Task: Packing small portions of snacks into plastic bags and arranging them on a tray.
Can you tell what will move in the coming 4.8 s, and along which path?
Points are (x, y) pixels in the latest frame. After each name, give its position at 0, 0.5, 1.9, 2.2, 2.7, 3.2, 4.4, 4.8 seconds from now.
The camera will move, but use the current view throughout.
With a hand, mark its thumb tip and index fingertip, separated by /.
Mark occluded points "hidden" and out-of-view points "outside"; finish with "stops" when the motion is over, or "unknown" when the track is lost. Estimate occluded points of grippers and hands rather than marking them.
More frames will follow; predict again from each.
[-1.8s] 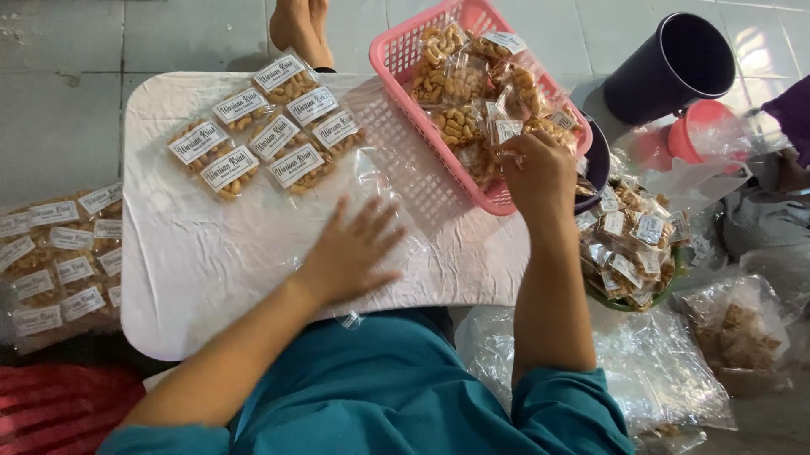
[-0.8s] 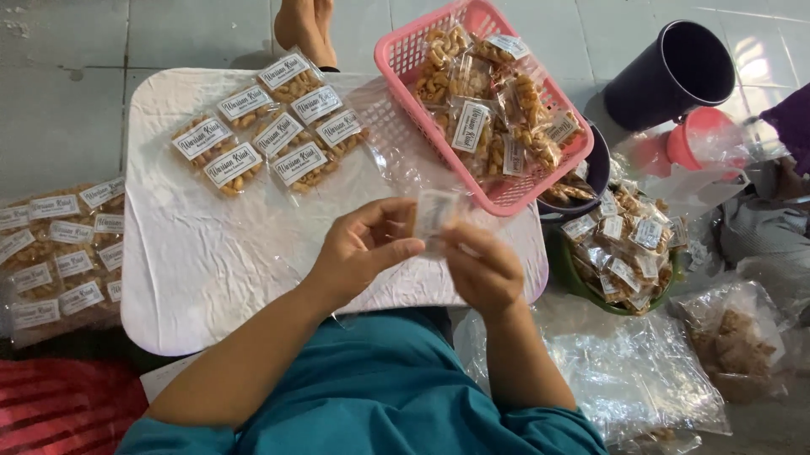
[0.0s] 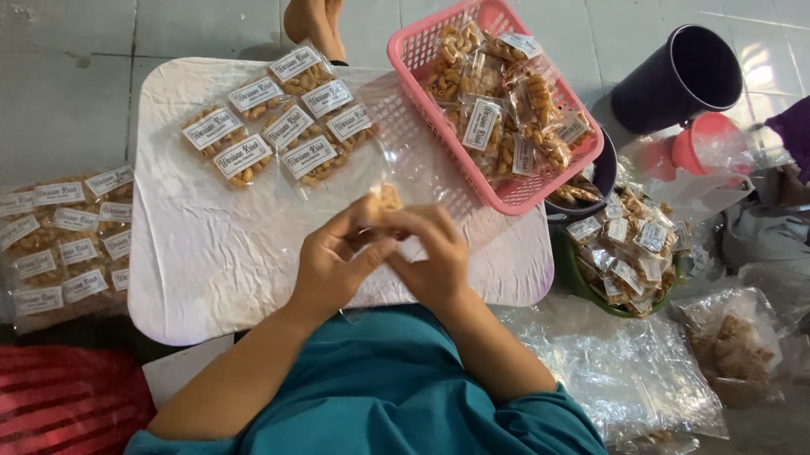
small labeled snack packet: (383, 206) (379, 222) (382, 238) (378, 241) (377, 243) (370, 255) (393, 235) (389, 236)
left hand: (397, 249)/(387, 208) (365, 219)/(371, 208) (398, 250)/(383, 238) (388, 254)/(373, 237) (383, 241)/(372, 232) (375, 248)/(362, 238) (371, 243)/(364, 236) (377, 245)/(368, 234)
right hand: (373, 232)/(382, 217) (371, 238)/(389, 206) (393, 239)/(405, 202) (394, 235)/(402, 202) (386, 255)/(396, 213) (392, 243)/(404, 188) (422, 230)/(416, 213) (412, 232)/(411, 218)

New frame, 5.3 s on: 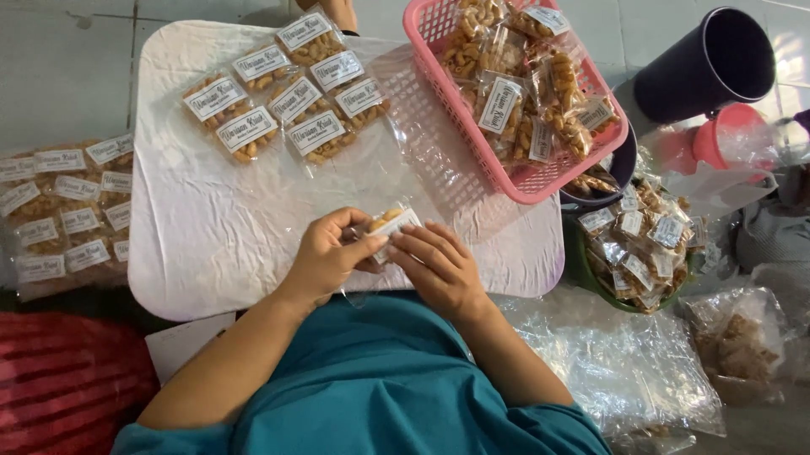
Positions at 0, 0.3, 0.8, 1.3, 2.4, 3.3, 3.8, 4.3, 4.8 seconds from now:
small labeled snack packet: (391, 233) (437, 231) (441, 245) (379, 229) (281, 175) (276, 168) (271, 164) hidden hidden
left hand: (383, 237)/(377, 230) (387, 237)/(372, 202) (371, 230)/(375, 201) (376, 220)/(383, 187) (367, 199)/(375, 159) (373, 214)/(379, 175) (374, 225)/(383, 187) (324, 166)/(317, 125) (313, 167)/(306, 127)
right hand: (399, 258)/(385, 253) (446, 249)/(437, 245) (448, 263)/(440, 260) (384, 237)/(376, 237) (312, 189)/(308, 186) (294, 183)/(285, 174) (292, 199)/(280, 172) (306, 219)/(296, 195) (319, 214)/(304, 174)

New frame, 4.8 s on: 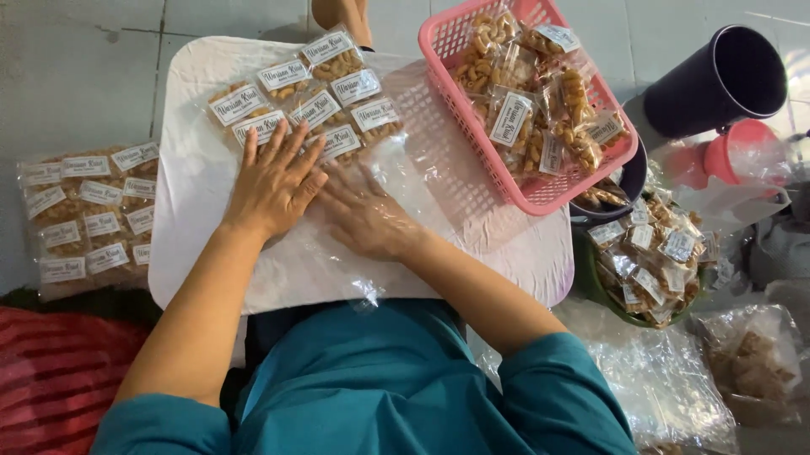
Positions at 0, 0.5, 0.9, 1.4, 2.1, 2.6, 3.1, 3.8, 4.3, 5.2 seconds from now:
small clear snack packet: (494, 30) (494, 30) (494, 30) (494, 30) (494, 30) (494, 30) (494, 30) (494, 30) (500, 39) (401, 155)
left hand: (328, 179)/(321, 140) (335, 183)/(324, 144) (335, 185)/(324, 144) (368, 175)/(351, 127) (391, 205)/(393, 138) (389, 215)/(395, 149) (390, 239)/(407, 174) (391, 249)/(406, 188) (403, 264)/(421, 205) (407, 190)/(406, 160)
right hand: (332, 225)/(318, 186) (347, 190)/(367, 140) (345, 189)/(366, 135) (351, 206)/(361, 149) (371, 193)/(376, 140) (370, 195)/(379, 144) (404, 255)/(405, 203) (527, 194)/(524, 179) (512, 95)/(511, 98) (420, 224)/(407, 209)

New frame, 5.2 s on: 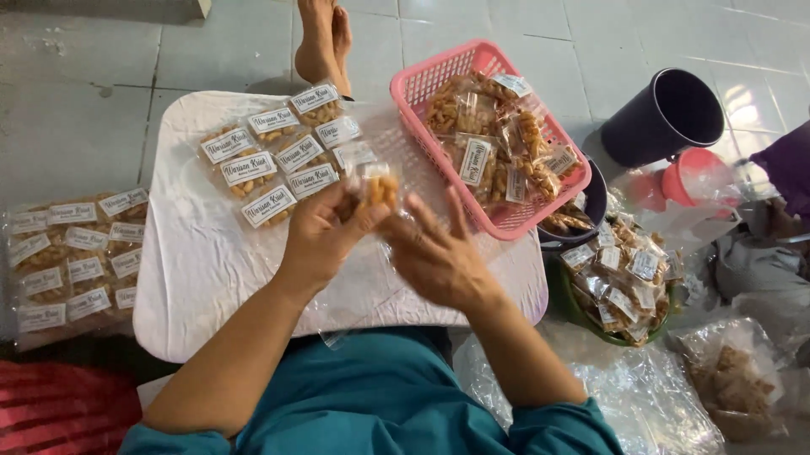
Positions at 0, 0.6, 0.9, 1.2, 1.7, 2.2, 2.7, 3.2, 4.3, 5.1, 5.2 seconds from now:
small clear snack packet: (376, 188) (382, 255) (384, 259) (373, 245) (371, 249) (369, 254) (378, 273) (394, 274) hidden (495, 198) (495, 198)
small labeled snack packet: (475, 162) (475, 162) (475, 162) (475, 162) (475, 162) (475, 162) (475, 162) (475, 162) (477, 157) (402, 220) (391, 223)
left hand: (381, 220)/(380, 192) (389, 275)/(375, 260) (394, 280)/(382, 270) (383, 264)/(366, 256) (377, 254)/(368, 252) (374, 272)/(366, 252) (383, 295)/(375, 285) (392, 305)/(383, 289) (384, 283)/(388, 265) (400, 247)/(391, 217) (381, 237)/(372, 221)
right hand: (397, 251)/(384, 237) (390, 248)/(392, 233) (383, 257)/(391, 249) (380, 263)/(385, 238) (371, 272)/(382, 247) (376, 266)/(380, 242) (391, 247)/(388, 251) (419, 242)/(409, 239) (471, 191)/(474, 173) (421, 242)/(426, 225) (406, 249)/(412, 231)

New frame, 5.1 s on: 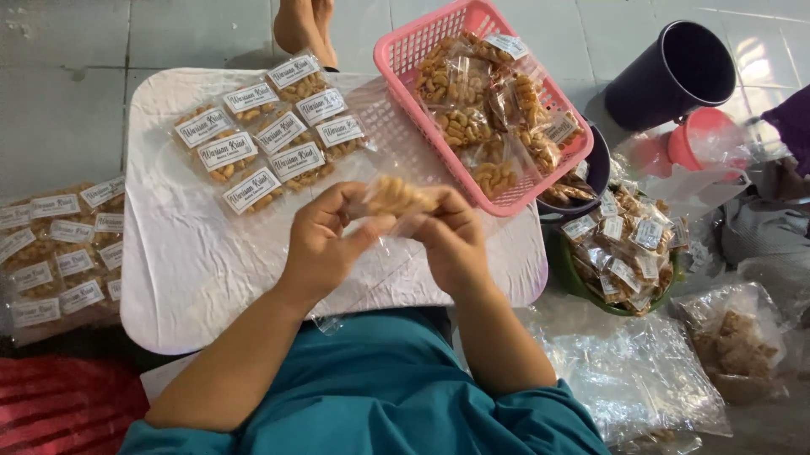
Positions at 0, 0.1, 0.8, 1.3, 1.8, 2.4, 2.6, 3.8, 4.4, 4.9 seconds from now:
small labeled snack packet: (395, 200) (384, 204) (384, 224) (381, 240) (389, 247) (384, 251) (377, 243) (387, 235) (395, 253) (409, 274)
left hand: (395, 228)/(384, 197) (375, 218)/(365, 202) (374, 242)/(363, 222) (374, 237)/(364, 230) (375, 242)/(368, 234) (370, 244)/(366, 236) (383, 256)/(371, 233) (376, 249)/(369, 232) (385, 263)/(383, 251) (369, 258)/(369, 224)
right hand: (418, 222)/(422, 204) (402, 230)/(407, 210) (392, 232)/(401, 223) (387, 234)/(394, 213) (384, 240)/(390, 221) (388, 241)/(391, 212) (381, 237)/(398, 184) (414, 224)/(400, 224) (405, 278)/(394, 274) (417, 299)/(408, 292)

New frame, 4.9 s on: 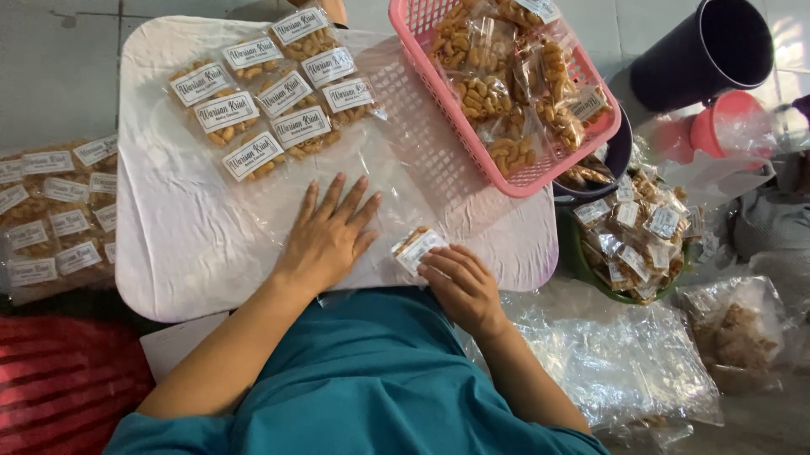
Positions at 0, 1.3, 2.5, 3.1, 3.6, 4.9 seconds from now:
small clear snack packet: (513, 149) (513, 149) (513, 149) (513, 149) (510, 148) (400, 151)
small labeled snack packet: (420, 252) (285, 192) (283, 191) hidden hidden (265, 199)
left hand: (378, 233)/(379, 197) (378, 208)/(385, 175) (302, 170)/(299, 136) (309, 174)/(306, 137) (309, 173)/(307, 138) (379, 185)/(368, 149)
right hand: (427, 277)/(418, 270) (341, 238)/(333, 228) (327, 245)/(310, 199) (313, 250)/(305, 197) (495, 114)/(497, 113) (436, 167)/(429, 137)

